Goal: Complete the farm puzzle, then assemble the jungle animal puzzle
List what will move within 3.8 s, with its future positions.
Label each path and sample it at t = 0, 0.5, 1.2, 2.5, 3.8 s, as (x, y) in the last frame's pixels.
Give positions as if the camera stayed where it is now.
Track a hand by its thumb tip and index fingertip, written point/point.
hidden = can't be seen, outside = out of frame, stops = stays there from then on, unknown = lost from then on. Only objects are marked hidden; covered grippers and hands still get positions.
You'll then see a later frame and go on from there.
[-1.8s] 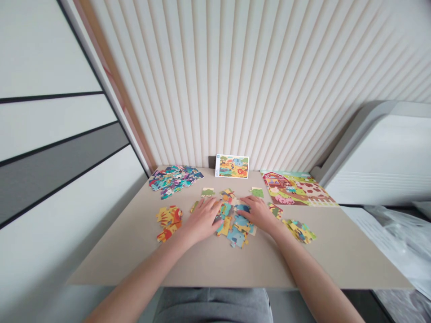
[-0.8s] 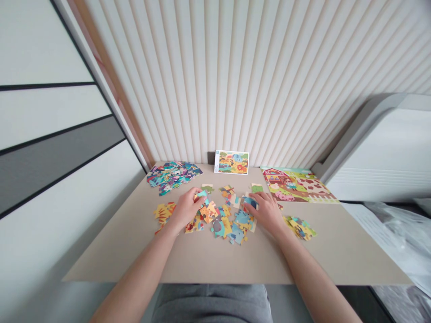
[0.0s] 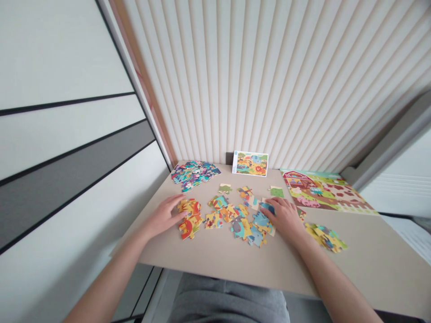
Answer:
yellow puzzle piece with red spikes: (189, 207) (185, 206) (181, 201) (184, 208) (167, 206)
left hand: (186, 213)/(187, 198) (181, 209)/(181, 197) (175, 201)/(174, 201) (179, 210)/(181, 201) (167, 202)/(167, 198)

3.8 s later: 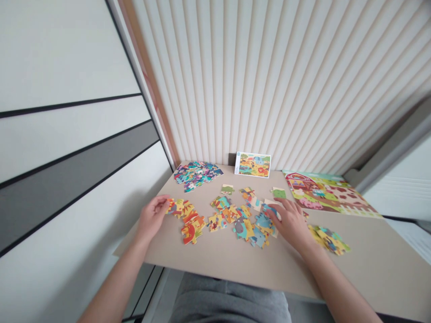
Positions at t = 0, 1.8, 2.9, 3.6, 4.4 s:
yellow puzzle piece with red spikes: (170, 205) (178, 206) (181, 208) stops
left hand: (170, 202)/(169, 197) (179, 206)/(174, 197) (179, 209)/(180, 201) (180, 210)/(180, 202) (186, 213)/(184, 199)
right hand: (269, 211)/(267, 208) (347, 254)/(349, 246) (344, 257)/(346, 246) (367, 258)/(361, 254) (365, 259)/(359, 254)

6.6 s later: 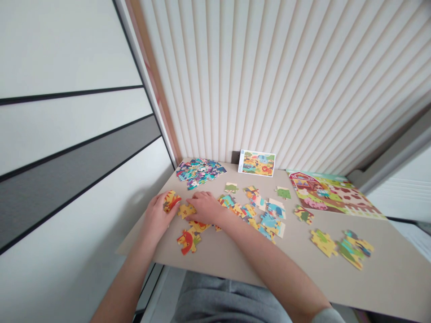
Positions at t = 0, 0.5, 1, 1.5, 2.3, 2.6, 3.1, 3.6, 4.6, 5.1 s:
yellow puzzle piece with red spikes: (171, 202) (181, 205) (183, 206) (185, 207) (217, 206) (234, 250) (236, 255) stops
yellow patterned puzzle piece: (187, 211) (195, 219) stops
left hand: (177, 203)/(171, 193) (186, 208)/(182, 195) (188, 212)/(186, 197) (184, 204)/(186, 195) (186, 212)/(193, 206) (186, 213)/(194, 207) (189, 214)/(196, 209) stops
right hand: (186, 220)/(188, 204) (209, 199)/(208, 197) (218, 206)/(221, 195) (194, 210)/(193, 208) (211, 196)/(210, 192) (228, 236)/(225, 239) (250, 260)/(239, 256) (250, 278)/(241, 272) (245, 274)/(238, 265) (246, 274)/(240, 264)

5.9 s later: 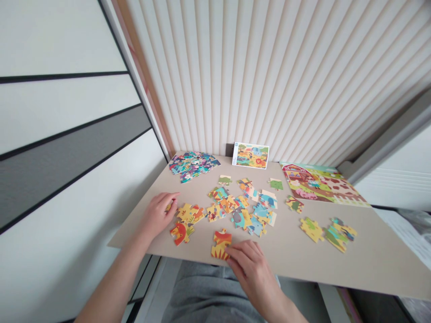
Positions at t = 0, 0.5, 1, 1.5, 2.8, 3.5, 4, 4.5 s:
yellow puzzle piece with red spikes: (222, 245) (196, 237) (194, 232) stops
teal puzzle piece with gray circle: (240, 219) (240, 219) (240, 218) (250, 231) (252, 234) (252, 234) (252, 245) (247, 252)
yellow puzzle piece with red arc: (179, 233) (176, 222) (176, 219) stops
light blue puzzle piece: (261, 212) (261, 212) (261, 212) (261, 212) (266, 218) (292, 224) stops
left hand: (175, 203)/(180, 196) (182, 224)/(188, 207) (181, 216)/(188, 202) (233, 234)/(238, 214) (232, 231)/(238, 227) (233, 232)/(239, 228) (242, 252)/(250, 253) (239, 248)/(249, 244)
right hand: (232, 260)/(224, 253) (203, 252)/(195, 247) (242, 228)/(240, 218) (257, 244)/(250, 232) (270, 233)/(270, 219) (291, 232)/(298, 223) (253, 259)/(249, 241) (252, 259)/(247, 242)

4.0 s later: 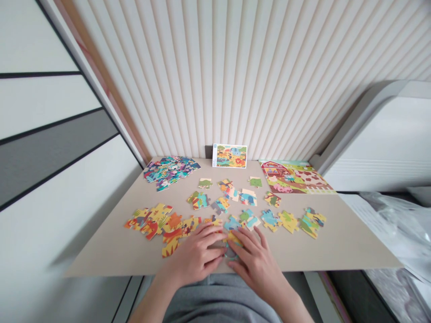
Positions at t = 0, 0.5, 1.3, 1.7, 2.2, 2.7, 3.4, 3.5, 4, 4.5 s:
blue puzzle piece with cream edge: (248, 198) (248, 198) (270, 195) (276, 231) (270, 244) stops
teal puzzle piece with gray circle: (232, 247) (226, 254) stops
left hand: (221, 256)/(230, 255) (218, 251)/(228, 246) (219, 252)/(228, 247) (216, 250)/(228, 241) (216, 250)/(227, 242) (216, 250)/(227, 242) (216, 249)/(225, 241) (216, 248)/(225, 241) (202, 255)/(213, 245) (169, 218)/(168, 206)
right hand: (233, 261)/(229, 243) (232, 261)/(226, 244) (271, 199)/(275, 188) (278, 240)/(282, 224) (299, 240)/(297, 229) (291, 236)/(287, 223) (280, 228)/(278, 214) (280, 228)/(277, 214) (281, 232)/(282, 221) (284, 233)/(284, 225)

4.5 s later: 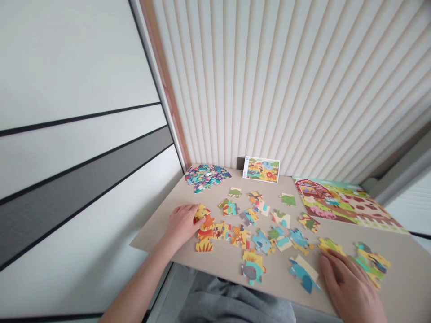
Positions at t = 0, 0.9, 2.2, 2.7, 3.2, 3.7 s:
teal puzzle piece with gray circle: (253, 268) (253, 268) (249, 268) (244, 260) hidden hidden
orange and yellow lion puzzle piece: (207, 223) (207, 223) (208, 222) (206, 218) (273, 268) (305, 276)
yellow puzzle piece with red arc: (190, 224) (193, 224) hidden hidden (192, 214) (192, 214)
yellow patterned puzzle piece: (201, 213) (208, 202) stops
left hand: (202, 218)/(202, 207) (194, 230)/(196, 220) (202, 231)/(209, 220) (206, 227)/(207, 212) (276, 289)/(276, 253) (261, 275)/(269, 268)
right hand: (323, 265)/(323, 256) (323, 268)/(323, 258) (252, 285)/(245, 269) (274, 276)/(268, 260) (299, 302)/(290, 277) (319, 306)/(308, 288)

